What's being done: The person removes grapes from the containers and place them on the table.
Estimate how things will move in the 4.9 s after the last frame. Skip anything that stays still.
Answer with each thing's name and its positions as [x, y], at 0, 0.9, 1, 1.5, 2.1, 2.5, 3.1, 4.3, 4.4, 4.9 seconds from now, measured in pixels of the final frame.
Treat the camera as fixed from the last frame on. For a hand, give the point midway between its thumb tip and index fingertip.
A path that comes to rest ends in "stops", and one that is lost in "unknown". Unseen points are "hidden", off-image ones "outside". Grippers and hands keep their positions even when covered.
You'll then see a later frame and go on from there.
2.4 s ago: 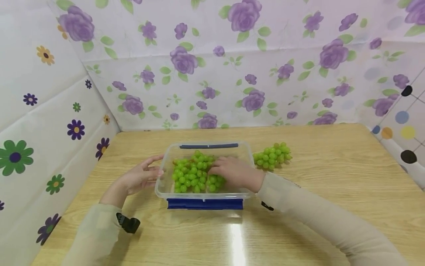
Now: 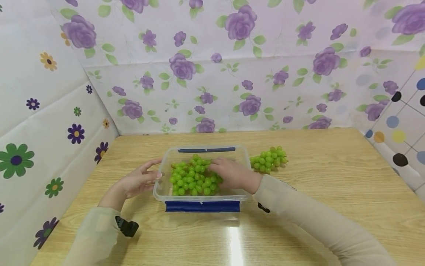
bunch of green grapes: [213, 182] [213, 181] [213, 181] [214, 181] [214, 181] [215, 181] [217, 179] [218, 174] [219, 173] [221, 170]
right hand: [213, 178] [211, 177] [211, 178] [215, 177] [215, 177] [215, 177] [216, 177] [217, 170] [218, 170] [221, 166]

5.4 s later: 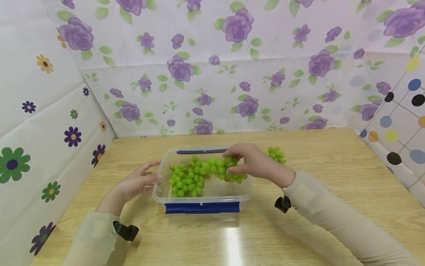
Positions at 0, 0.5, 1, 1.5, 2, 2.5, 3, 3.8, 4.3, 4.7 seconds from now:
bunch of green grapes: [222, 168] [223, 167] [224, 164] [224, 162] [228, 161] [234, 159] [245, 158] [258, 159] [263, 163] [270, 165]
right hand: [222, 164] [222, 163] [222, 159] [222, 158] [228, 157] [235, 154] [245, 151] [256, 152] [262, 156] [269, 159]

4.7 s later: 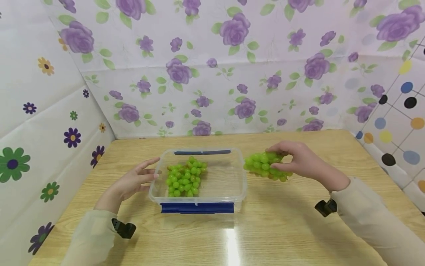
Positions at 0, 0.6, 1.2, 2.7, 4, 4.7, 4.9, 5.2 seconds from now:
bunch of green grapes: [266, 166] [269, 169] [269, 178] [268, 188] [270, 194] stops
right hand: [265, 159] [268, 164] [267, 172] [261, 182] [265, 191] stops

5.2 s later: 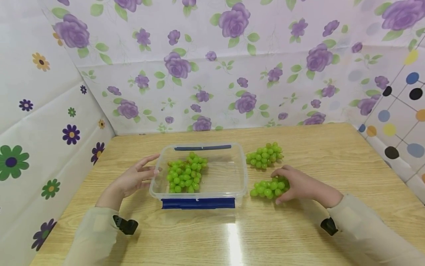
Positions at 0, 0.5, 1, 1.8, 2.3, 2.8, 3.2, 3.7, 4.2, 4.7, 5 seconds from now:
right hand: [269, 188] [267, 187] [267, 185] [268, 177] [263, 169] [257, 161] [253, 158] [248, 156] [239, 154] [230, 154] [225, 152]

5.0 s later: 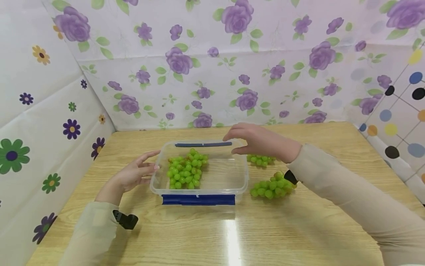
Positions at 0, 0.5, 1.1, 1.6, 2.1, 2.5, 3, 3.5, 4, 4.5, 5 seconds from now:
right hand: [226, 149] [215, 150] [200, 153] [190, 154] [185, 154] [185, 151] [183, 148] [183, 146] [186, 150] [186, 155] [188, 157]

